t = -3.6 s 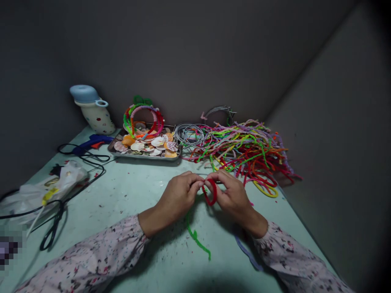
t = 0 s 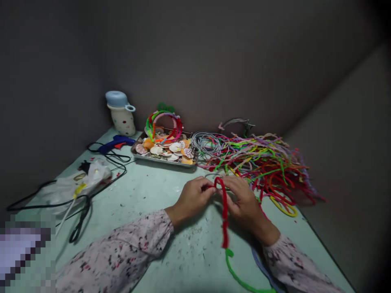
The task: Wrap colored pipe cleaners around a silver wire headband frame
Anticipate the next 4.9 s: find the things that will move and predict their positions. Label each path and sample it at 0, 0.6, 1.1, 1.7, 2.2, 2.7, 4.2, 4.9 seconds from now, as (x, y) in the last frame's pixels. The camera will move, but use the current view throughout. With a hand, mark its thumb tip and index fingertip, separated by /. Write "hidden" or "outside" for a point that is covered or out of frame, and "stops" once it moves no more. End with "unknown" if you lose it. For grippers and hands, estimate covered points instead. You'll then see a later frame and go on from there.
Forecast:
red pipe cleaner: (224, 203) (239, 220) (256, 203) (244, 178) (230, 165) (221, 174) (219, 195) (219, 194)
left hand: (214, 189)/(217, 192) (214, 191)/(216, 193) (216, 194)/(218, 196) (217, 193)/(218, 194) (213, 188)/(216, 190) (214, 190)/(215, 192) (219, 185)/(218, 195) (221, 184)/(218, 194)
right hand: (222, 192)/(217, 183) (221, 189)/(219, 190) (223, 188)/(220, 193) (221, 188)/(220, 188) (220, 191)/(215, 188) (221, 189)/(217, 191) (226, 191)/(222, 190) (223, 195)/(221, 189)

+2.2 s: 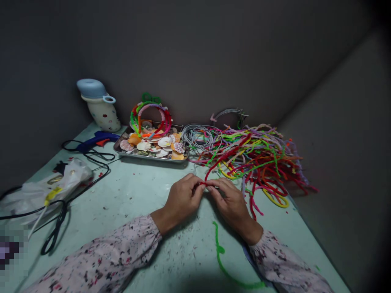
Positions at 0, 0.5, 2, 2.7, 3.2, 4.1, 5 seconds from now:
red pipe cleaner: (220, 160) (211, 170) (208, 193) (208, 192) (218, 198) (249, 214) (253, 188)
silver wire headband frame: (197, 171) (196, 172) (201, 170) (207, 173) (208, 175) (205, 172) (202, 170)
left hand: (202, 185)/(206, 187) (203, 187)/(205, 190) (208, 182)/(207, 193) (210, 181)/(207, 192) (211, 185)/(213, 198) (210, 190)/(212, 193) (206, 182)/(207, 191)
right hand: (210, 188)/(205, 185) (211, 187)/(207, 188) (216, 188)/(212, 187) (212, 192)/(210, 187) (219, 191)/(215, 189) (215, 186)/(212, 189) (214, 188)/(212, 184)

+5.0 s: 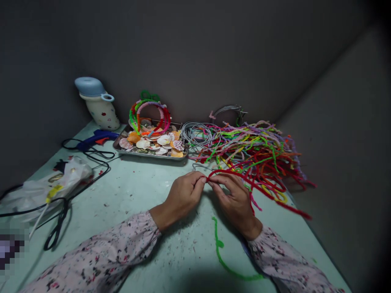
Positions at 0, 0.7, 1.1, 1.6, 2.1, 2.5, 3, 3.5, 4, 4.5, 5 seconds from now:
red pipe cleaner: (250, 183) (220, 167) (206, 180) (207, 180) (206, 181) (207, 186) (208, 189) (207, 189) (215, 193) (254, 202) (250, 197)
left hand: (204, 178)/(206, 187) (205, 181)/(206, 185) (204, 181)/(205, 184) (205, 182)/(205, 185) (203, 179)/(206, 187) (205, 181)/(208, 188) (207, 181)/(204, 190) (205, 181)/(207, 189) (207, 181)/(212, 188) (209, 184)/(216, 186) (208, 186)/(211, 188)

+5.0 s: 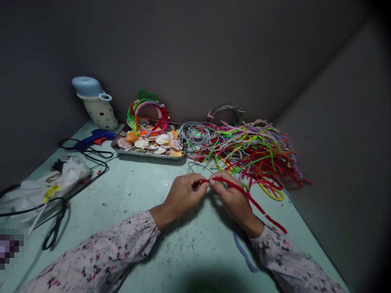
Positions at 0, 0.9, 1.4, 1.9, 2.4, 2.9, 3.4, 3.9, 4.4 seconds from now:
red pipe cleaner: (247, 195) (246, 188) (239, 175) (239, 175) (227, 166) (205, 178) (201, 172) (202, 179) (203, 180)
silver wire headband frame: (198, 165) (199, 166) (199, 165) (198, 165) (198, 165) (195, 164) (199, 164) (206, 178) (207, 179)
left hand: (206, 184)/(209, 187) (205, 183)/(207, 184) (204, 183)/(206, 184) (203, 179)/(203, 181) (203, 180)/(203, 183) (203, 181)/(205, 182) (204, 175)/(206, 171) (204, 176)/(205, 182) (205, 177)/(204, 183)

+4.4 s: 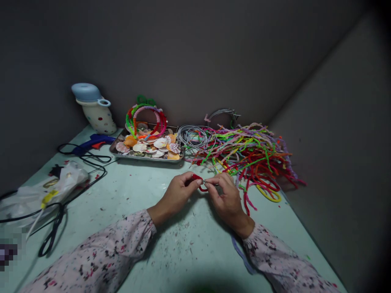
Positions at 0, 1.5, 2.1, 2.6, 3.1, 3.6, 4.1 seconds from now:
red pipe cleaner: (200, 183) (202, 187) (204, 190) (208, 194) (231, 209) (237, 198) (236, 190)
silver wire headband frame: (204, 181) (201, 169) stops

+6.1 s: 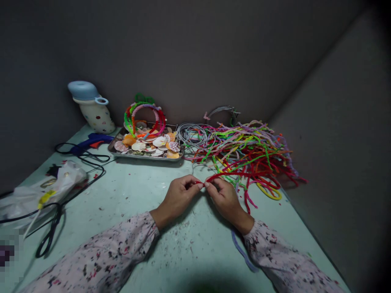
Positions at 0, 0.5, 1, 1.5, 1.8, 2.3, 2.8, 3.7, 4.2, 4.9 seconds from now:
red pipe cleaner: (232, 173) (232, 174) (227, 168) (226, 170) (215, 164) (215, 166) (200, 182) (198, 181) (198, 182) (197, 177)
left hand: (203, 185)/(203, 187) (203, 186)/(202, 187) (203, 188)/(201, 188) (199, 184)/(197, 185) (199, 182)/(199, 184) (198, 181)/(198, 185) (199, 183)/(199, 185) (199, 182)/(199, 184) (200, 183)/(200, 185) (198, 178)/(201, 182)
right hand: (206, 183)/(205, 187) (206, 182)/(204, 187) (206, 182)/(206, 189) (205, 185)/(204, 184) (205, 184)/(203, 183) (204, 186)/(202, 183) (205, 185)/(203, 185) (205, 185)/(203, 185) (204, 185)/(202, 187) (207, 184)/(203, 179)

